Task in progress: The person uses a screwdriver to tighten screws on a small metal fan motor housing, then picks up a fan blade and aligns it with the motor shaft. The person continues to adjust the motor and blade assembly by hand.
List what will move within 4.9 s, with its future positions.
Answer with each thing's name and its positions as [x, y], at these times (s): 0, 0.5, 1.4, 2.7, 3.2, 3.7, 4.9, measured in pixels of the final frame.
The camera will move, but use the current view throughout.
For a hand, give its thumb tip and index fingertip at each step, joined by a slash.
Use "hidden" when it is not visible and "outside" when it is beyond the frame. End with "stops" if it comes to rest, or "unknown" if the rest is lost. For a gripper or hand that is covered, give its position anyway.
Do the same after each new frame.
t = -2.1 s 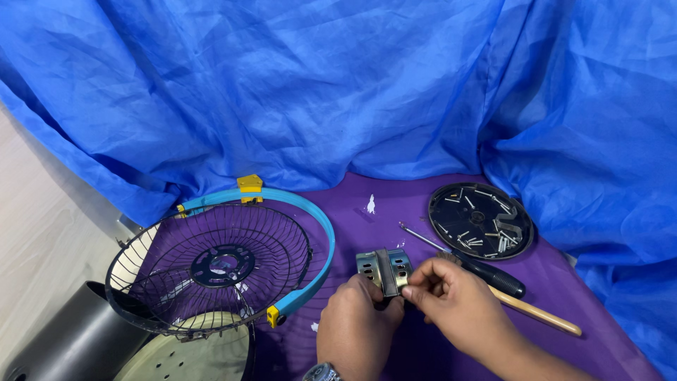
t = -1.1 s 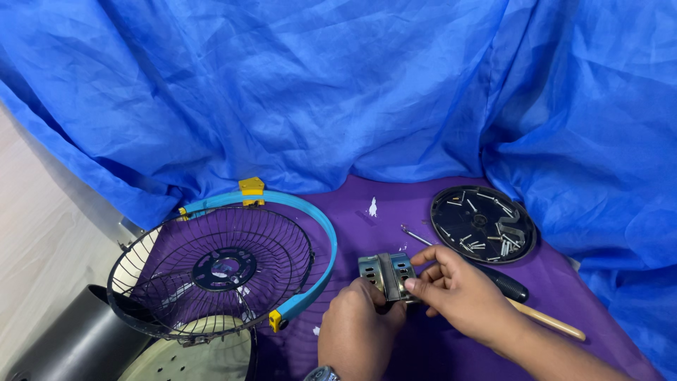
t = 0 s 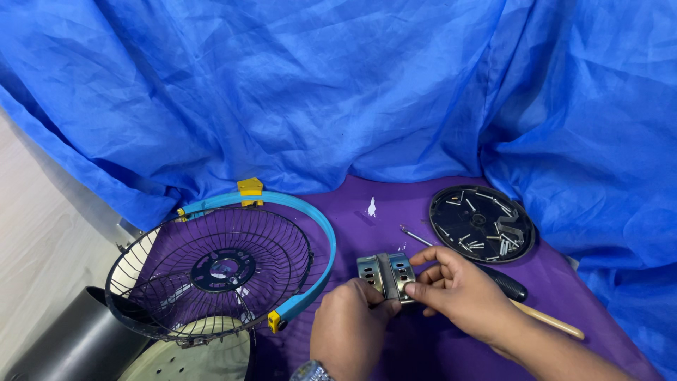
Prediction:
left hand: [397, 306]/[374, 300] [389, 299]/[378, 313] [389, 300]/[380, 315] [391, 301]/[382, 307] stops

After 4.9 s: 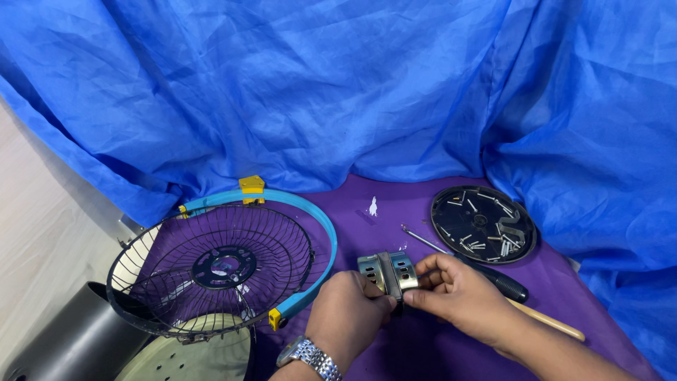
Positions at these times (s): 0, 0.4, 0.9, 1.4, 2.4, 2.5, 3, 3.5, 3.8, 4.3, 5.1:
right hand: [404, 295]/[407, 278] [411, 285]/[417, 280] [409, 301]/[404, 289] [410, 304]/[408, 290] [409, 300]/[407, 288] [410, 303]/[407, 288] [412, 305]/[405, 288] [415, 302]/[404, 267] [416, 302]/[402, 279] [411, 296]/[402, 281] [408, 295]/[401, 277]

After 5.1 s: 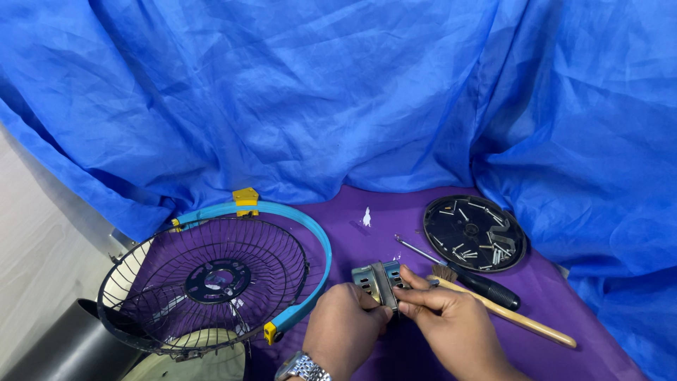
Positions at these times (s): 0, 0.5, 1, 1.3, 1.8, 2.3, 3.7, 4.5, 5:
right hand: [402, 305]/[394, 287] [404, 302]/[395, 283] [404, 313]/[404, 295] [403, 315]/[398, 298] [405, 313]/[403, 295] [403, 314]/[399, 293] [404, 310]/[400, 293] [404, 307]/[400, 299] [406, 308]/[405, 303]

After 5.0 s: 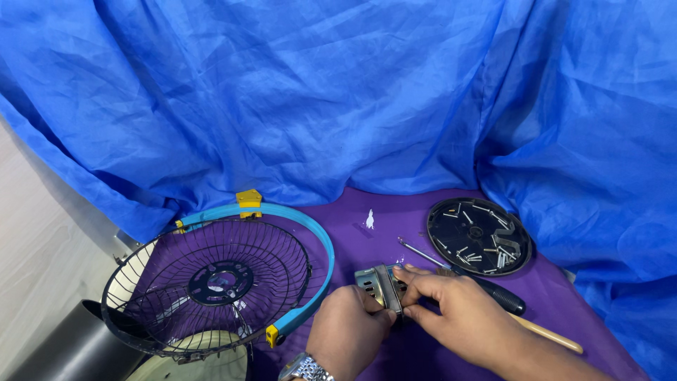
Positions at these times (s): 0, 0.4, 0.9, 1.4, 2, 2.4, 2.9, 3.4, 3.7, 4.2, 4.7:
left hand: [393, 316]/[378, 319] [391, 315]/[377, 317] [392, 315]/[378, 321] [390, 313]/[374, 313] [390, 314]/[374, 317] [389, 314]/[374, 317] [389, 313]/[373, 314] [389, 313]/[374, 313] [389, 313]/[373, 313] [380, 306]/[378, 312] [384, 309]/[379, 317]

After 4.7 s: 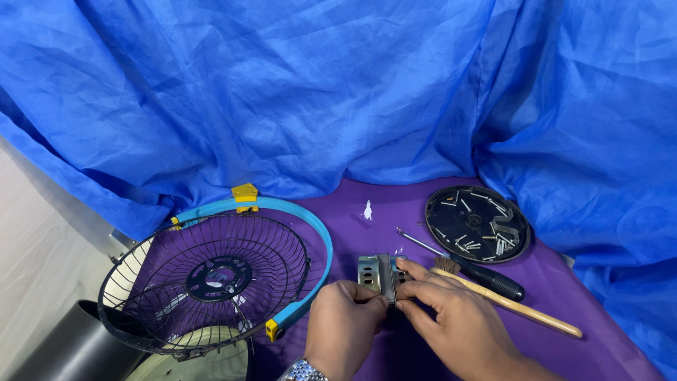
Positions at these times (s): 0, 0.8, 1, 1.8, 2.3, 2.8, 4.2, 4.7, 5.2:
metal fan motor: [384, 277] [385, 276] [383, 278] [384, 279] [384, 271] [379, 262] [385, 285] [379, 278] [384, 282]
left hand: [383, 299]/[378, 307] [379, 297]/[370, 289] [379, 300]/[372, 293] [375, 320]/[354, 288] [371, 286]/[361, 278] [353, 262]/[350, 269] [408, 312]/[373, 274] [384, 271]/[379, 280] [372, 265]/[376, 286]
right hand: [404, 310]/[400, 293] [405, 308]/[403, 288] [403, 307]/[401, 289] [424, 311]/[415, 264] [427, 276]/[404, 243] [417, 262]/[409, 249] [415, 308]/[418, 306] [405, 280]/[399, 270] [392, 256]/[388, 256]

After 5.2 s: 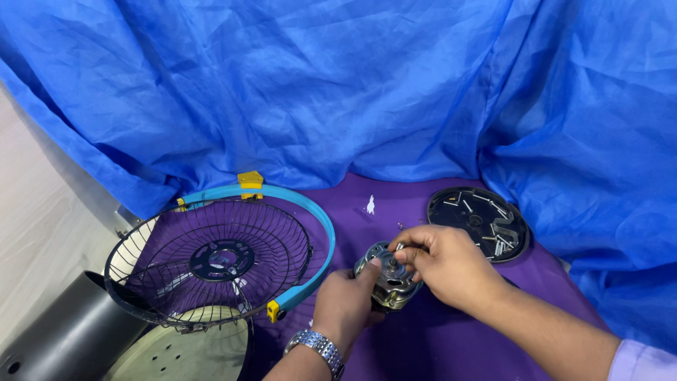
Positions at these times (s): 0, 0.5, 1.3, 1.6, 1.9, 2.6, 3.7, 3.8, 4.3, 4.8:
left hand: [376, 259]/[378, 280] [373, 310]/[371, 312] [375, 303]/[385, 310] [373, 303]/[386, 308] [378, 305]/[390, 308] [379, 305]/[389, 309] [380, 309]/[390, 310] [376, 308]/[390, 312] [373, 309]/[381, 312] [392, 319]/[401, 324]
right hand: [397, 251]/[393, 250] [400, 241]/[400, 240] [394, 281]/[413, 259] [379, 285]/[411, 260] [379, 291]/[413, 260] [382, 291]/[418, 265] [382, 295]/[418, 267] [382, 295]/[420, 267] [379, 300]/[417, 269] [378, 301]/[413, 270]

